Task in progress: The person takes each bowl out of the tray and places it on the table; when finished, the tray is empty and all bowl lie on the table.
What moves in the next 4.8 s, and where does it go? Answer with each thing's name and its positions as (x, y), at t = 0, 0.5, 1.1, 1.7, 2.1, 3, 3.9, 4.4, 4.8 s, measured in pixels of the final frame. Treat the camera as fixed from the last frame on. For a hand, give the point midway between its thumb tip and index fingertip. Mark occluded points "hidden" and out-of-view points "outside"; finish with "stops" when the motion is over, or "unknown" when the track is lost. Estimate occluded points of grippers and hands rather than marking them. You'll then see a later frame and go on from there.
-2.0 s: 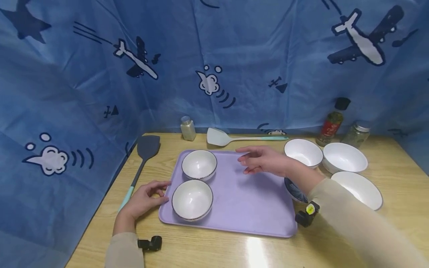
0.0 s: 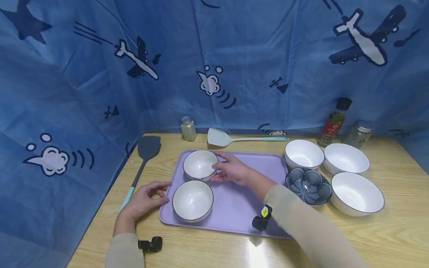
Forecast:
white bowl with dark rim: (201, 166) (208, 160) (218, 167) (228, 186) (244, 197) (287, 225) (319, 231) stops
right hand: (213, 158) (221, 153) (231, 157) (240, 173) (255, 183) (294, 204) (321, 210) stops

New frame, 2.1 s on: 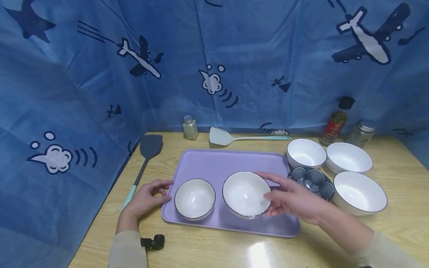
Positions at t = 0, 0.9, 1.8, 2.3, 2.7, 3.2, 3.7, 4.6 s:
white bowl with dark rim: (247, 195) (289, 223) (322, 229) (323, 231) (324, 231) (326, 236) stops
right hand: (257, 182) (296, 203) (323, 209) (324, 210) (325, 209) (329, 207) (336, 202) (291, 184)

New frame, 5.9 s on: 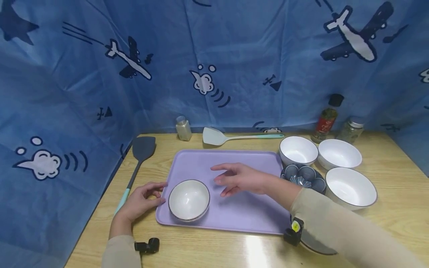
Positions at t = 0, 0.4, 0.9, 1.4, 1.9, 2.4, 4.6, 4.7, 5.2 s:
white bowl with dark rim: (189, 201) (189, 201) (189, 201) (190, 200) (201, 191) (229, 191) (378, 221) (379, 222) (381, 232)
right hand: (214, 173) (204, 182) (200, 186) (202, 187) (214, 177) (239, 176) (372, 199) (373, 200) (379, 210)

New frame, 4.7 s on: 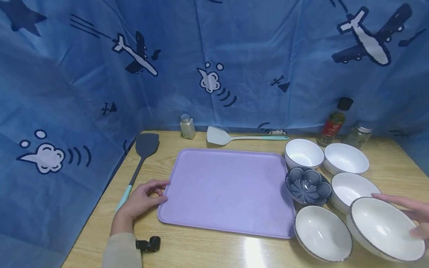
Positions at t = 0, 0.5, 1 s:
white bowl with dark rim: (386, 229) (388, 239) (384, 244)
right hand: (381, 207) (387, 217) (380, 219)

